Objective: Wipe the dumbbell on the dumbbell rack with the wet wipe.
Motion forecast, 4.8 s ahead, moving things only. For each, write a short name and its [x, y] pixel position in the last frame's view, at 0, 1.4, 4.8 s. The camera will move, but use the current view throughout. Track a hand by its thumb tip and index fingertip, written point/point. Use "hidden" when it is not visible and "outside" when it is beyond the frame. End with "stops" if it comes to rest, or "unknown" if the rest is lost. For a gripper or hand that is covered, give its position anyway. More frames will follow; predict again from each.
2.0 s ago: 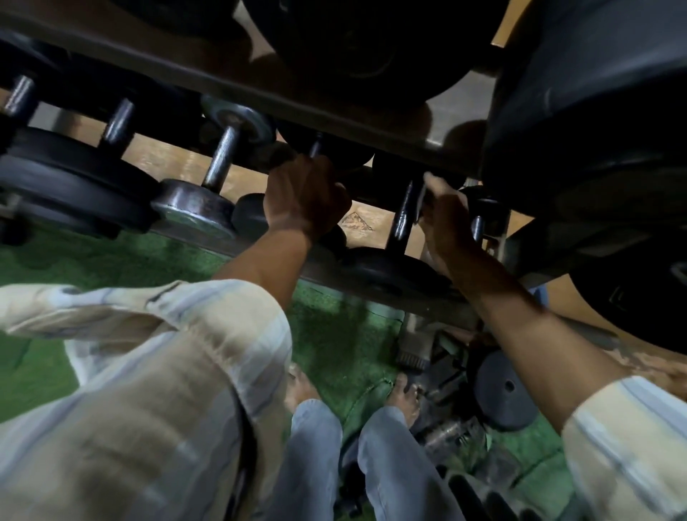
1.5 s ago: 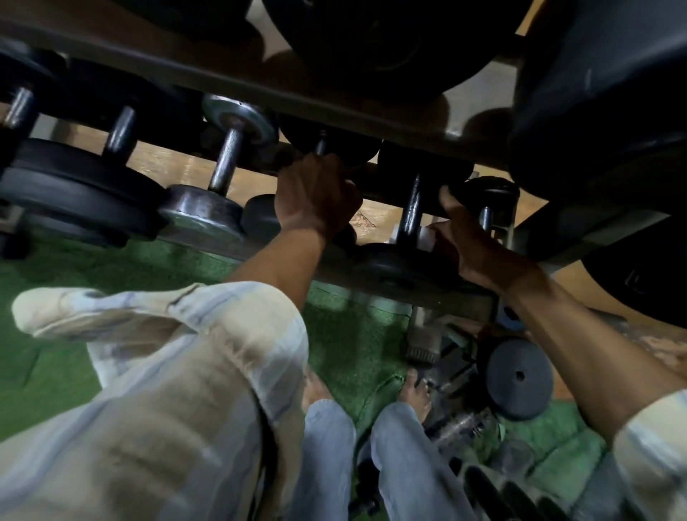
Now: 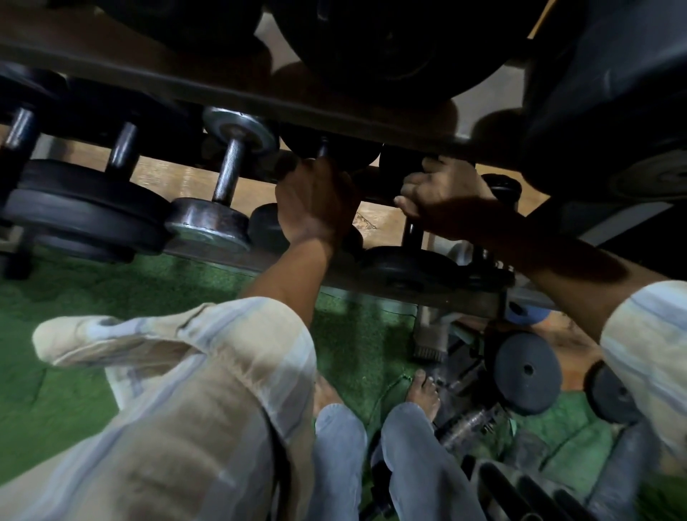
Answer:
white wet wipe: hidden [426, 224] [298, 188]
left hand: [335, 168]/[326, 169] [309, 164]/[300, 175] [249, 186]/[252, 198]
right hand: [401, 196]/[415, 205] [420, 232]/[431, 237] [346, 158]/[318, 191]

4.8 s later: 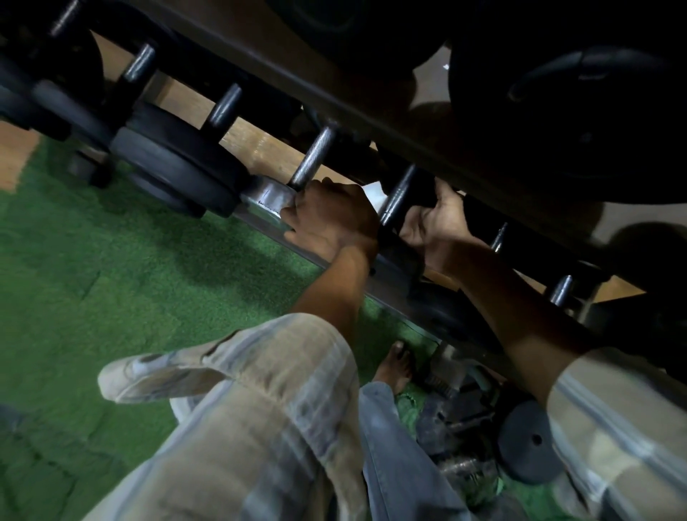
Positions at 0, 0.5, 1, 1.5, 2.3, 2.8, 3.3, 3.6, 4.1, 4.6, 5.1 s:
white wet wipe: [375, 196] [405, 223] [418, 196] [403, 168] [394, 201] [392, 195] [416, 177] [412, 168] [382, 182] [417, 211] [389, 191]
right hand: [433, 181]/[393, 205] [449, 203]/[407, 215] [426, 194]/[418, 189] [425, 202]/[407, 165] [416, 237]/[386, 225] [429, 242]/[379, 211] [433, 223]/[423, 167] [380, 182]/[394, 178] [410, 171]/[393, 181] [419, 212]/[417, 203] [392, 214]/[368, 214]

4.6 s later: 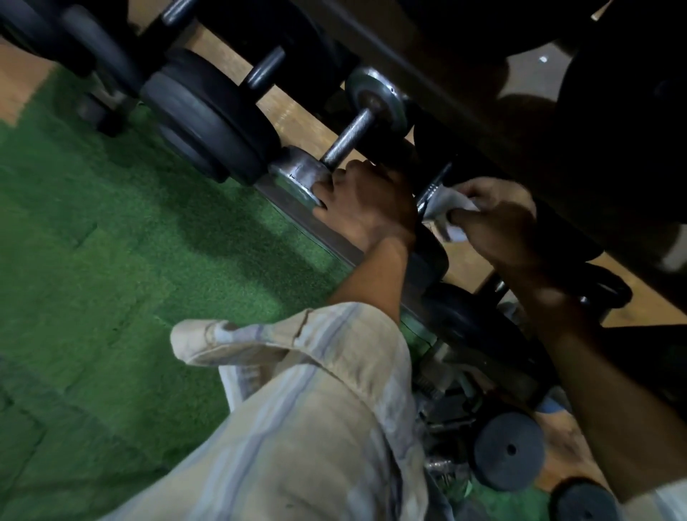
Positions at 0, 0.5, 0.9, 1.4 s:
white wet wipe: [449, 209] [427, 185] [423, 182] [363, 133]
left hand: [374, 164]/[364, 177] [374, 164]/[367, 179] [373, 165]/[365, 178] [330, 146]/[325, 161]
right hand: [451, 212]/[450, 202] [426, 209]/[401, 205] [440, 205]/[418, 184] [371, 144]/[367, 137]

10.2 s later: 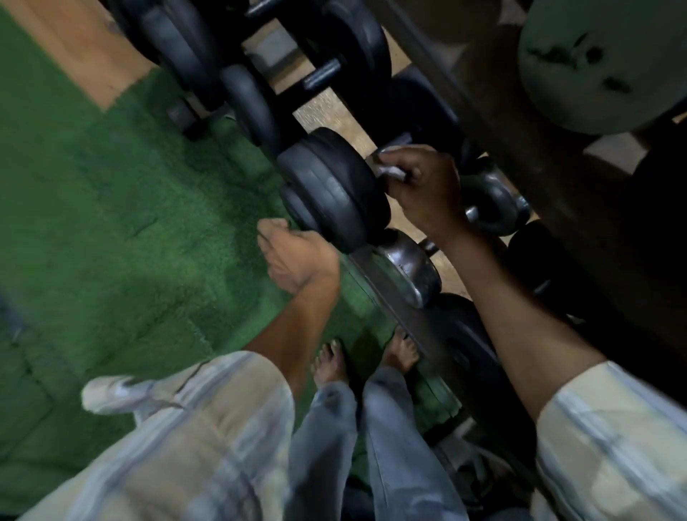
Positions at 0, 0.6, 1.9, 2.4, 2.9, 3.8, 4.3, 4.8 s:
white wet wipe: [389, 170] [374, 158] [393, 166] [388, 166] [383, 165] [380, 144] [392, 134] [397, 134]
left hand: [287, 236]/[280, 227] [276, 140]/[269, 147] [281, 138]/[275, 146] unknown
right hand: [382, 178]/[376, 163] [395, 142]/[357, 162] [401, 123]/[385, 154] unknown

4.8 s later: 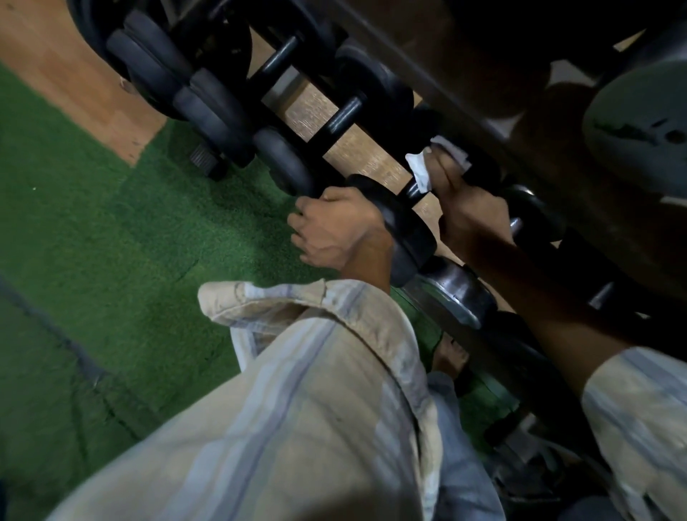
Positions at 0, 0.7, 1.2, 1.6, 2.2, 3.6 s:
white wet wipe: [432, 164] [426, 170] [441, 212] [418, 161] [389, 170] hidden
left hand: [326, 198]/[313, 204] [327, 198]/[312, 203] [328, 198]/[316, 206] [329, 195]/[317, 204] [331, 199]/[317, 202] [229, 140]/[241, 156]
right hand: [455, 213]/[434, 151] [443, 175]/[441, 179] [434, 211]/[431, 221] [436, 172]/[427, 155] [398, 173]/[412, 189] [276, 131]/[283, 139]

